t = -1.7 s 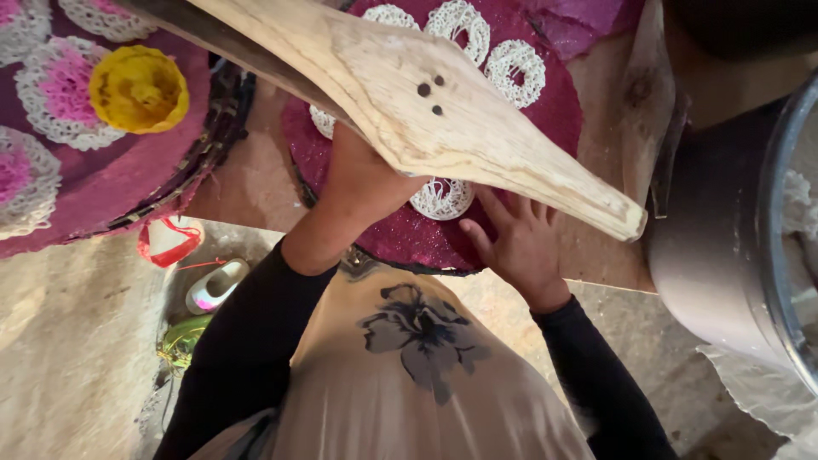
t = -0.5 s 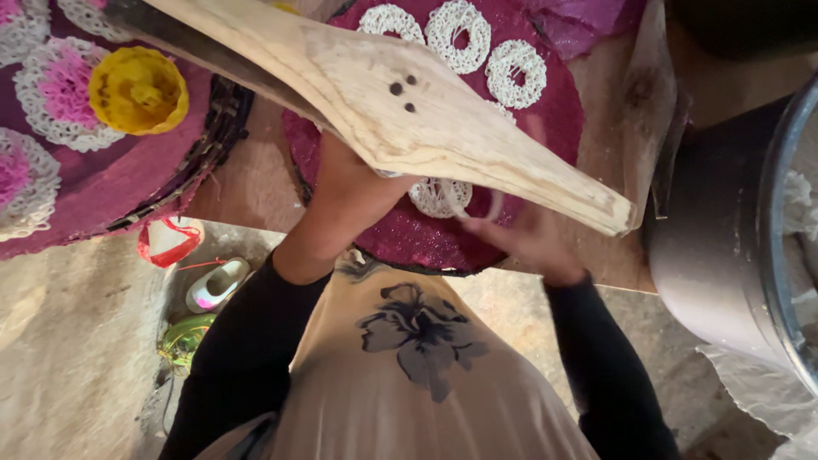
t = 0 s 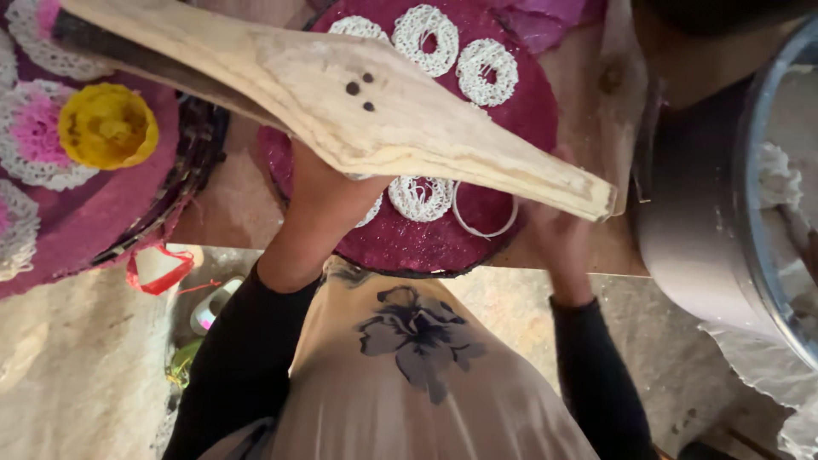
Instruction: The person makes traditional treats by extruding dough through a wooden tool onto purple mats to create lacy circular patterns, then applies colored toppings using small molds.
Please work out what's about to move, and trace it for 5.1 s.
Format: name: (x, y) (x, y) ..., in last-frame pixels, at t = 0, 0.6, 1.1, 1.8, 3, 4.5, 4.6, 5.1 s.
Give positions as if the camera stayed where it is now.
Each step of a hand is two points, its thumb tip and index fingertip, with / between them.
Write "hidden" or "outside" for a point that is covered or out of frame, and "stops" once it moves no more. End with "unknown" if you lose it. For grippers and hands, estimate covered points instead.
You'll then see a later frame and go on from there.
light wooden press plunger: (359, 100) (362, 94) (292, 106) (385, 179) (609, 214) (510, 137) (508, 125) outside
dark wooden press barrel with handles: (211, 87) (133, 57) (107, 98) (76, 147) (489, 323) (496, 345) (529, 309) (488, 216)
round tray with purple mat and white dough rings: (412, 138) (433, 148) (477, 126) (445, 144) stops
wooden-handled dough spatula: hidden (817, 230) (817, 230) (817, 230) (817, 230) outside outside (731, 261)
scooped lump of white dough: hidden hidden hidden hidden hidden (796, 225) outside (605, 180)
left hand: (413, 149)/(382, 100) (413, 158)/(382, 100) (369, 181)/(338, 125) (401, 241)/(384, 182) (466, 242)/(476, 208) (524, 265)/(525, 225) (537, 247)/(532, 215) (542, 118)/(488, 98)
right hand: (509, 209)/(558, 156) (594, 174)/(592, 143) (544, 236)/(545, 213) (467, 253)/(473, 238) (617, 121)/(686, 30) outside outside outside

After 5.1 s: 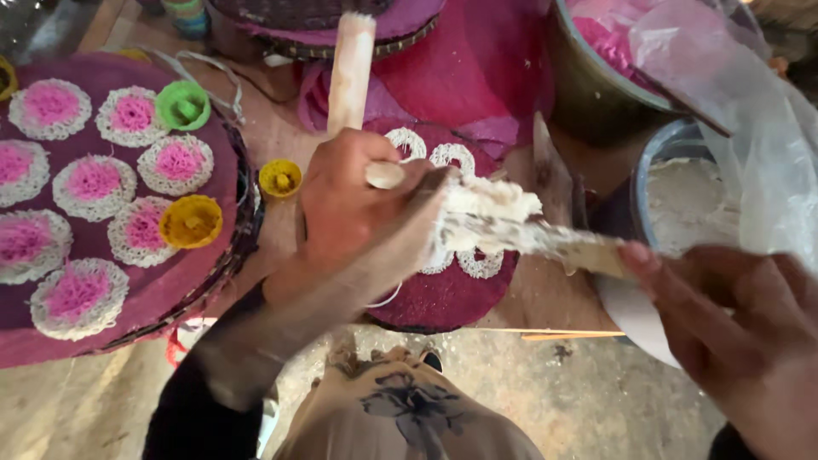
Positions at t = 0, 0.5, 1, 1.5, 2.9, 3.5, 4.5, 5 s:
light wooden press plunger: (348, 115) (313, 117) (332, 124) (424, 214) (439, 288) (401, 248) (374, 251) (333, 272)
dark wooden press barrel with handles: (415, 236) (400, 203) (422, 198) (232, 154) (386, 306) (360, 284) (348, 287) (293, 302)
wooden-handled dough spatula: (575, 247) (513, 264) (489, 269) hidden hidden hidden hidden hidden
scooped lump of white dough: (488, 208) (442, 171) (453, 221) (218, 155) hidden hidden hidden hidden
left hand: (436, 174)/(400, 165) (405, 138)/(364, 139) (426, 128)/(364, 118) (436, 154)/(421, 106) (408, 336)/(400, 305) (142, 227)/(220, 220) (181, 247)/(207, 254) (123, 270)/(159, 272)
right hand: (649, 267)/(629, 236) (591, 322)/(580, 288) (519, 322)/(518, 296) unknown

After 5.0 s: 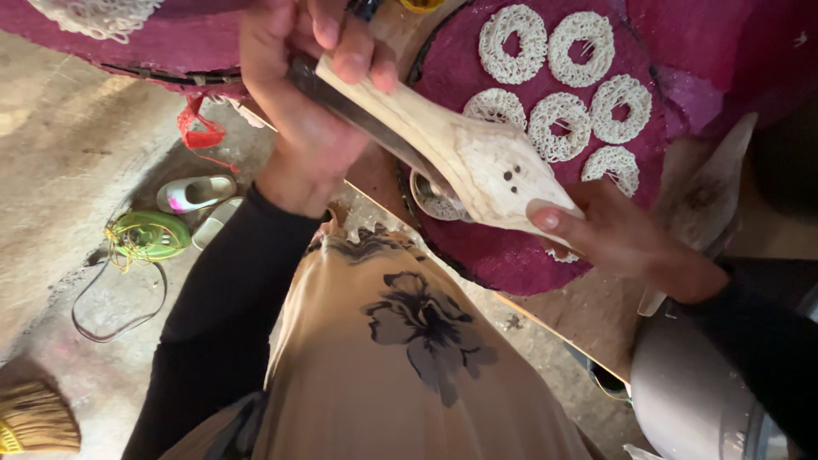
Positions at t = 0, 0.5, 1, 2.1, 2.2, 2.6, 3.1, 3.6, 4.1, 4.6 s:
light wooden press plunger: (501, 174) (637, 132) (557, 91) (535, 86) (554, 84) (598, 126) (669, 271) outside outside outside
dark wooden press barrel with handles: (432, 176) (537, 150) (427, 105) (415, 87) (440, 86) (491, 119) (542, 121) (711, 283) (661, 297) outside
thin white ring mold: (441, 192) (446, 195) (451, 199) (526, 227) (525, 248) (522, 238) stops
round tray with purple mat and white dough rings: (534, 138) (534, 138) (534, 138) (534, 138) (534, 138) (550, 141) (569, 135) stops
left hand: (269, 2)/(315, 38) (546, 204)/(576, 93) (536, 159)/(523, 93) (536, 155)/(524, 95) (552, 160)/(540, 96) (579, 193)/(577, 133) (653, 317)/(690, 279) (590, 293)/(633, 276) (626, 339)/(684, 293) outside
right hand: (538, 211)/(555, 240) (709, 220)/(653, 211) (471, 197)/(476, 161) (532, 277)/(572, 170) (526, 291)/(574, 191) (536, 278)/(578, 195) outside/(783, 262) (813, 366)/(795, 335) outside (815, 375)/outside

